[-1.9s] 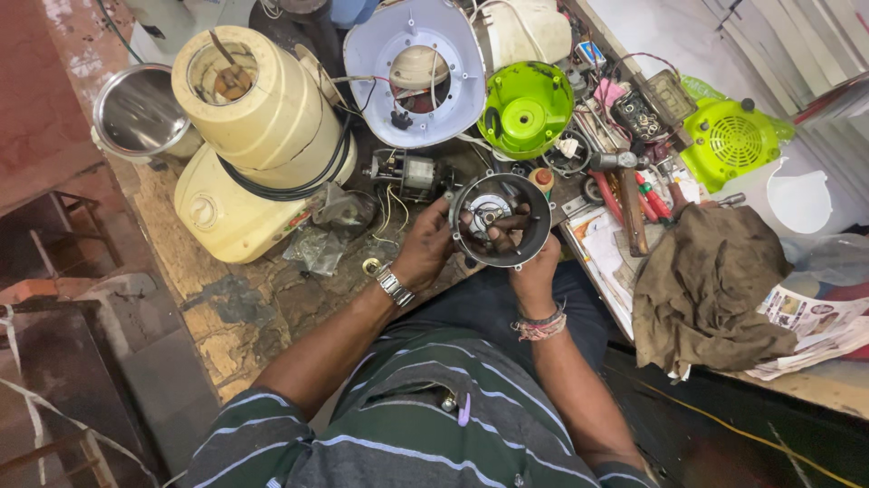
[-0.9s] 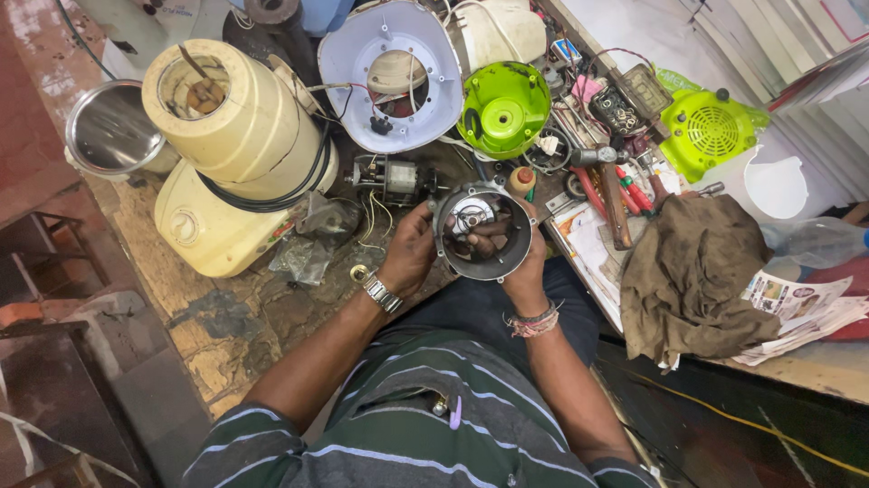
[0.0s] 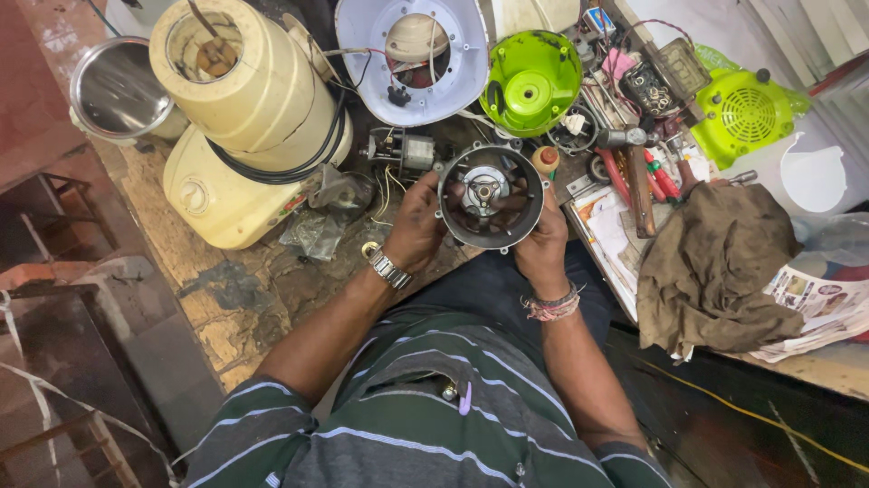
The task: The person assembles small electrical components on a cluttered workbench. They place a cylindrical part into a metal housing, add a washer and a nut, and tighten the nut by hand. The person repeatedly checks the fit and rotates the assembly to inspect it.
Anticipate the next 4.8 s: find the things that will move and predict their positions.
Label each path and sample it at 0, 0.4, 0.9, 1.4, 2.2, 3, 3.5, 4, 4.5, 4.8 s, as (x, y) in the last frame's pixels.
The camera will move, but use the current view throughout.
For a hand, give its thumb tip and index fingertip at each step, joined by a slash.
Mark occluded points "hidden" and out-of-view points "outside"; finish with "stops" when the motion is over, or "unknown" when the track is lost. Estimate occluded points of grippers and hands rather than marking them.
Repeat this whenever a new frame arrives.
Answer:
round grey metal motor housing: (490, 197) (497, 200) (498, 201) (474, 180) (467, 217) hidden hidden hidden (466, 220) (466, 220)
brown cloth rag: (716, 268) (716, 268) (716, 268) (716, 268) (712, 258) (465, 151) (478, 156) (504, 200) (743, 276) (755, 283)
left hand: (459, 190)/(466, 177) (461, 190)/(466, 172) (463, 188)/(469, 168) (417, 170)/(415, 156) (477, 255)/(474, 227) (501, 171)/(503, 136) (500, 204)/(480, 147) (493, 240)/(519, 195) (389, 245)/(389, 234) (399, 244)/(401, 238)
right hand: (497, 223)/(496, 205) (496, 218)/(517, 182) (498, 214)/(519, 178) (513, 210)/(526, 175) (737, 251)/(756, 236) (489, 219)/(504, 184) (480, 213)/(500, 138) (562, 238)/(535, 180) (722, 304)/(745, 274) (583, 301)/(592, 249)

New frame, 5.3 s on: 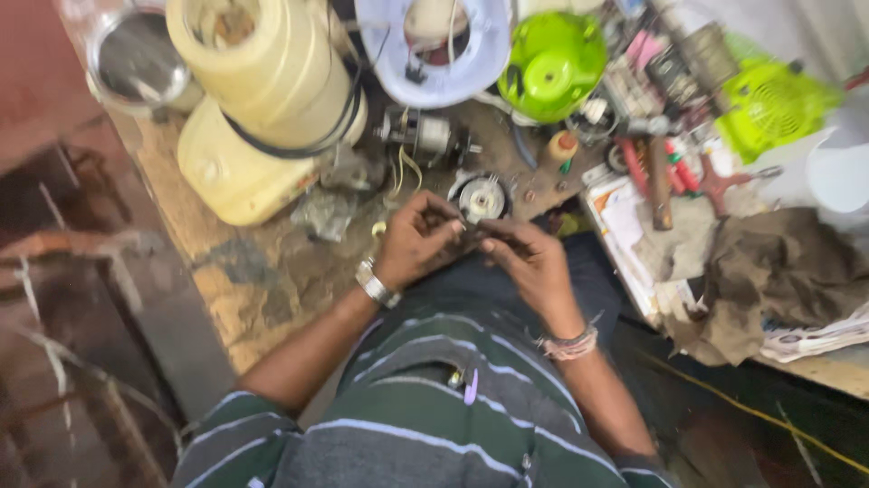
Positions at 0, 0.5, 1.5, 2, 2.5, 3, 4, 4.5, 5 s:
small metal washer: (468, 226) (481, 202) (472, 192) (477, 191) (475, 190) (471, 181) (470, 173) hidden hidden
left hand: (455, 228)/(449, 217) (472, 213)/(476, 200) (467, 199)/(465, 189) (468, 197)/(466, 187) (467, 199)/(464, 189) (462, 187)/(462, 179) (460, 166)/(463, 159) (444, 198)/(433, 187) (444, 195)/(435, 186)
right hand: (488, 246)/(486, 229) (490, 207)/(479, 207) (483, 198)/(479, 184) (481, 194)/(476, 191) (478, 193)/(470, 193) (478, 190)/(471, 186) (476, 178)/(475, 164) (490, 184)/(507, 157) (484, 193)/(494, 168)

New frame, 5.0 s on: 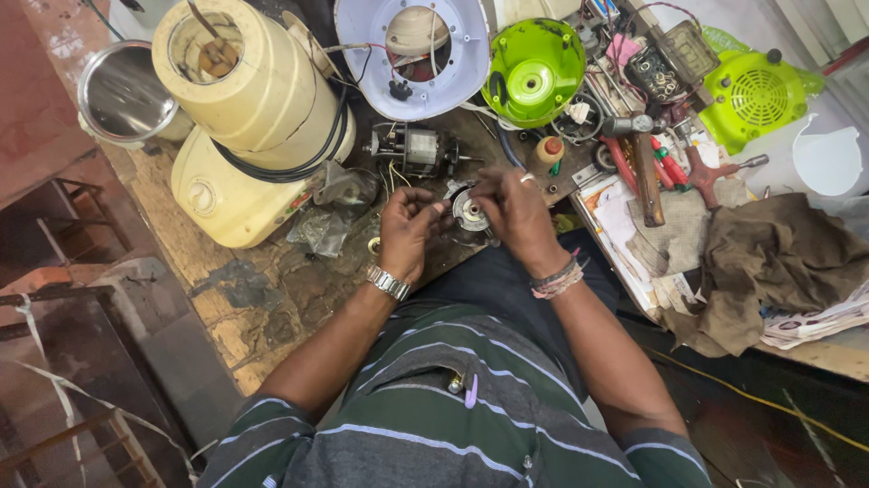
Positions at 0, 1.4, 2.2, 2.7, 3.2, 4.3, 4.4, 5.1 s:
round grey metal motor housing: (470, 213) (470, 213) (470, 213) (473, 217) (474, 202) (504, 225) (507, 227) (513, 221)
left hand: (437, 204)/(429, 197) (444, 201)/(434, 190) (453, 206)/(441, 193) (471, 220)/(468, 200) (477, 209)/(481, 191) (481, 191)/(498, 191) (486, 192)/(502, 193) (483, 186)/(496, 197)
right hand: (476, 201)/(484, 176) (472, 217)/(474, 199) (473, 217)/(472, 198) (493, 205)/(495, 194) (532, 196)/(537, 187) (509, 198)/(508, 187) (504, 205)/(502, 191) (508, 214)/(508, 203)

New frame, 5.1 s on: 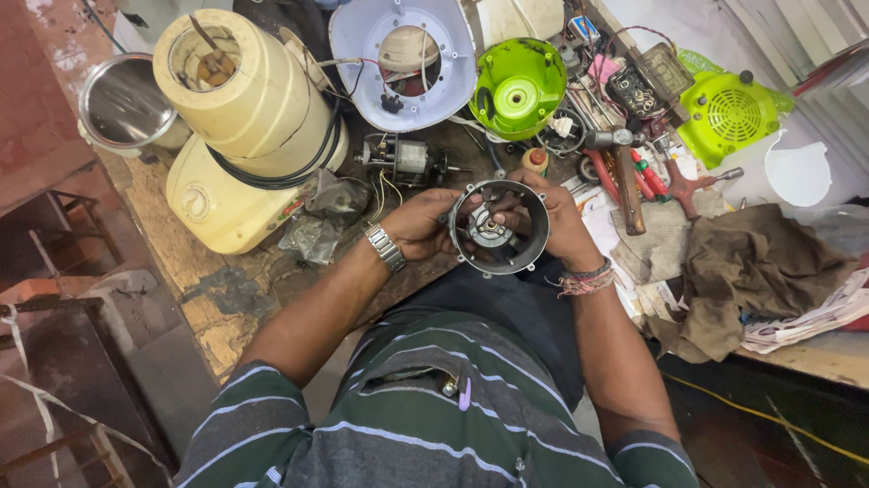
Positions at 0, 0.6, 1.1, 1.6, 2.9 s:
round grey metal motor housing: (500, 228) (497, 231) (497, 234) (495, 231) (468, 219)
left hand: (472, 196)/(485, 207) (474, 197)/(488, 209) (469, 200)/(488, 209) (468, 192)/(488, 201) (445, 200)/(445, 179)
right hand: (496, 222)/(496, 212) (494, 225)/(498, 212) (496, 227)/(499, 212) (495, 224)/(500, 209) (554, 181)/(556, 174)

